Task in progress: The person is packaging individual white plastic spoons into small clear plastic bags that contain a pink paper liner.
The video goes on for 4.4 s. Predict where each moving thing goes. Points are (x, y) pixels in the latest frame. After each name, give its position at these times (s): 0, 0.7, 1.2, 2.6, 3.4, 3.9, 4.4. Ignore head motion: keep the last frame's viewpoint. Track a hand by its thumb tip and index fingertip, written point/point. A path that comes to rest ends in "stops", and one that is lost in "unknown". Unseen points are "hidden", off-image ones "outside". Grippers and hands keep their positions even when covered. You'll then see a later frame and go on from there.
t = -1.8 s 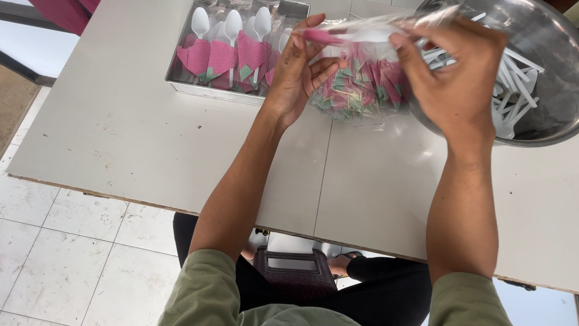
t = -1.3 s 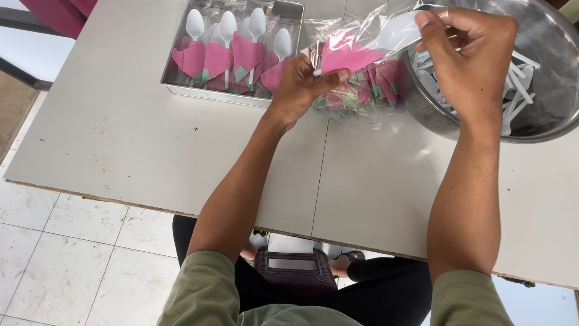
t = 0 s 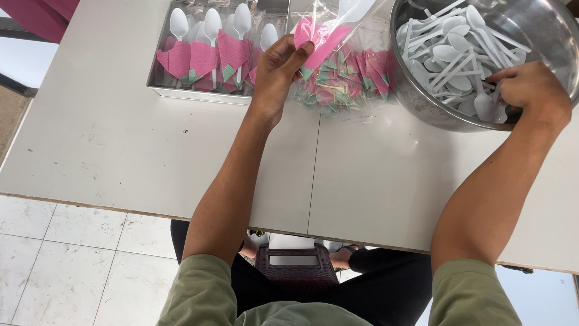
left hand: (310, 47)/(306, 59) (312, 46)/(298, 64) (313, 47)/(308, 59) (314, 48)/(309, 59) (314, 48)/(311, 57) (315, 47)/(317, 50) (304, 44)/(298, 56)
right hand: (519, 93)/(485, 83) (492, 91)/(485, 77) (491, 96)/(469, 89) (493, 98)/(474, 93) (493, 97)/(470, 96) (484, 100)/(464, 104) (475, 103)/(479, 111)

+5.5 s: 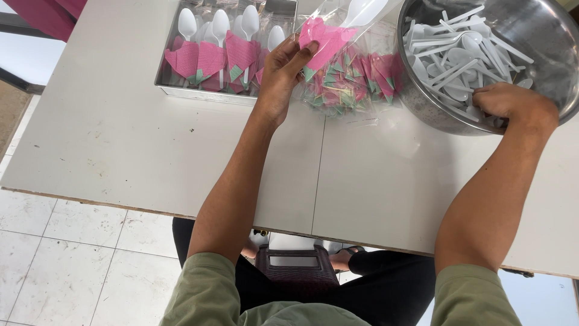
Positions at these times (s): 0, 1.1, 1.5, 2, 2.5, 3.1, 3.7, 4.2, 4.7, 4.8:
clear bag with pink liner and white spoon: (339, 30) (332, 29) (332, 28) (334, 31) (335, 30) (335, 29) (332, 28) (340, 33) (358, 44) (361, 46)
wooden toothpick: hidden hidden hidden hidden hidden hidden hidden hidden outside (421, 2)
left hand: (316, 47)/(308, 59) (312, 47)/(307, 58) (310, 48)/(301, 64) (314, 49)/(314, 54) (314, 48)/(311, 57) (313, 48)/(314, 52) (312, 48)/(312, 53) (320, 57)/(315, 57) (331, 64)/(331, 64) (332, 65)/(334, 63)
right hand: (485, 103)/(480, 114) (484, 98)/(473, 96) (470, 102)/(476, 106) (471, 103)/(475, 101) (477, 101)/(474, 106) (480, 104)/(478, 111) (466, 102)/(478, 104) (547, 30)/(551, 31) outside outside

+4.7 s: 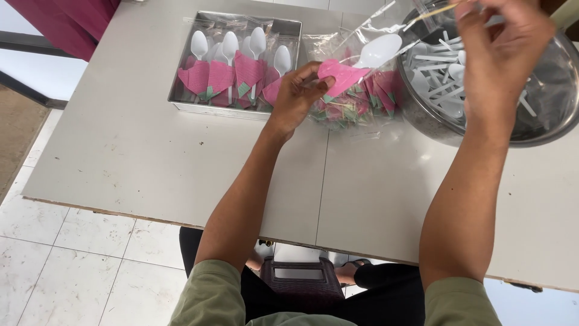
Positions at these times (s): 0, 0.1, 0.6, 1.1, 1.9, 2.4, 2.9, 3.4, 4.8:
clear bag with pink liner and white spoon: (359, 63) (362, 65) (316, 37) (229, 48) (222, 66) stops
wooden toothpick: (438, 11) (417, 25) hidden hidden hidden hidden hidden hidden hidden
white plastic spoon: hidden hidden hidden hidden (461, 89) (468, 78) (567, 93) (433, 108) (439, 80)
clear bag with pink liner: hidden hidden hidden hidden hidden (348, 75) (351, 74) (359, 62) (325, 107)
left hand: (335, 80)/(335, 81) (336, 82)/(338, 80) (302, 63)/(295, 42) (220, 73)/(217, 42) (340, 99)/(349, 87) (349, 105)/(348, 95) (343, 82)/(348, 79) (345, 86)/(350, 73) (333, 70)/(340, 68)
right hand: (466, 8)/(464, 16) (440, 16)/(425, 11) (493, 39)/(487, 27) (482, 81)/(485, 75) (485, 83)/(489, 83) (510, 54)/(520, 52) (577, 79)/(566, 38) (394, 47)/(412, 89) (433, 69)/(414, 64)

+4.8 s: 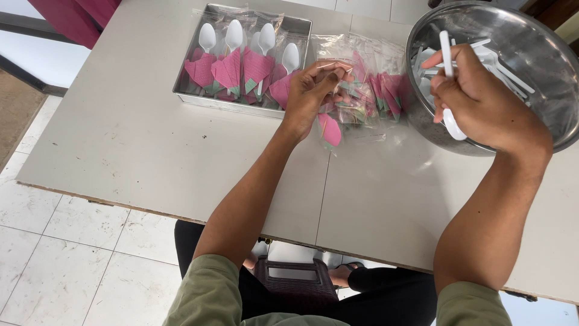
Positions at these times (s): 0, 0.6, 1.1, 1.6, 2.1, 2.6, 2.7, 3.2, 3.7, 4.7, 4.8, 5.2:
white plastic spoon: (449, 86) (436, 63) (426, 63) (413, 65) (402, 73) (395, 63) (401, 54) (402, 52) (350, 84) (384, 74) (384, 79) (362, 96)
clear bag with pink liner: (331, 107) (338, 110) (340, 107) (328, 107) (324, 112) (324, 115) (323, 114) (323, 114) (324, 114) (345, 110) (347, 113) (346, 103)
left hand: (342, 71)/(349, 69) (353, 84)/(346, 88) (342, 75)/(343, 61) (333, 84)/(327, 64) (339, 80)/(345, 72) (341, 79)/(344, 80) (344, 81)/(346, 83) (345, 83)/(346, 83) (345, 78)/(345, 80) (354, 88)/(364, 72) (355, 90)/(366, 72) (345, 85)/(354, 73)
right hand: (443, 75)/(424, 69) (446, 71)/(427, 79) (436, 66)/(432, 62) (421, 69)/(419, 64) (424, 65)/(423, 51) (419, 34)/(420, 24) (430, 25)/(432, 21) (430, 20)/(432, 21) (381, 56)/(365, 45) (408, 44)/(399, 37) (402, 47)/(398, 35) (369, 67)/(374, 66)

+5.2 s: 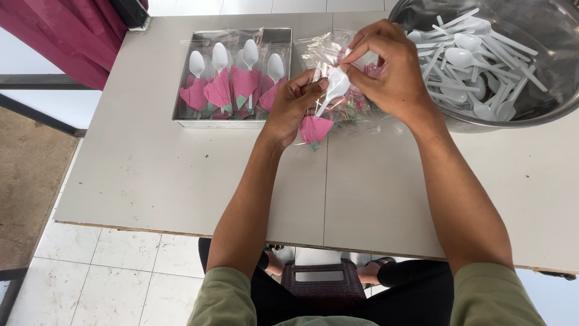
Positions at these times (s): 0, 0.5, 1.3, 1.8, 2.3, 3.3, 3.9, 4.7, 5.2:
white plastic spoon: (328, 98) (327, 94) (242, 65) (260, 65) stops
clear bag with pink liner: (324, 105) (328, 96) (246, 78) (244, 78) (261, 74) stops
left hand: (325, 87)/(332, 73) (329, 91)/(331, 80) (257, 85)/(245, 64) (258, 86)/(234, 74) (262, 83)/(253, 97) (253, 94)/(242, 100) (267, 84)/(258, 94) (321, 76)/(320, 61) (317, 79)/(310, 79)
right hand: (343, 66)/(346, 65) (350, 66)/(347, 60) (383, 60)/(380, 54) (384, 61)/(377, 59) (386, 60)/(379, 60) (388, 63)/(381, 63) (386, 63)/(380, 65) (384, 64)/(380, 64) (550, 11)/(551, 30)

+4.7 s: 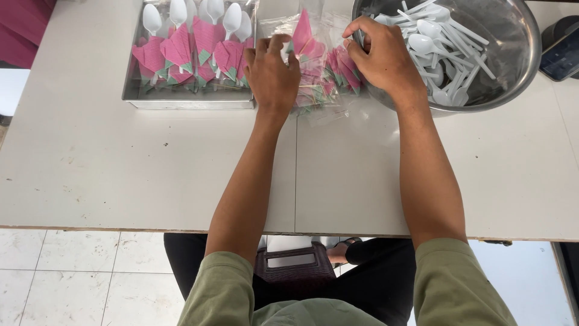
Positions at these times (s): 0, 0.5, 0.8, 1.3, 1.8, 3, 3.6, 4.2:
clear bag with pink liner: (305, 38) (297, 36) (342, 37) (346, 54) (333, 84) (306, 99) (304, 102) (310, 88)
left hand: (288, 56)/(287, 39) (283, 58)/(276, 57) (302, 71)/(304, 36) (307, 75)/(318, 66) (327, 78)/(334, 68) (322, 92)/(337, 60) (314, 73)/(305, 74) (321, 65)/(309, 69)
right hand: (351, 44)/(347, 44) outside/(502, 15) (421, 0)/(406, 13) (374, 16)/(365, 19) (341, 42)/(340, 44) (337, 66)/(341, 67) (361, 20)/(350, 25) (322, 57)/(312, 39)

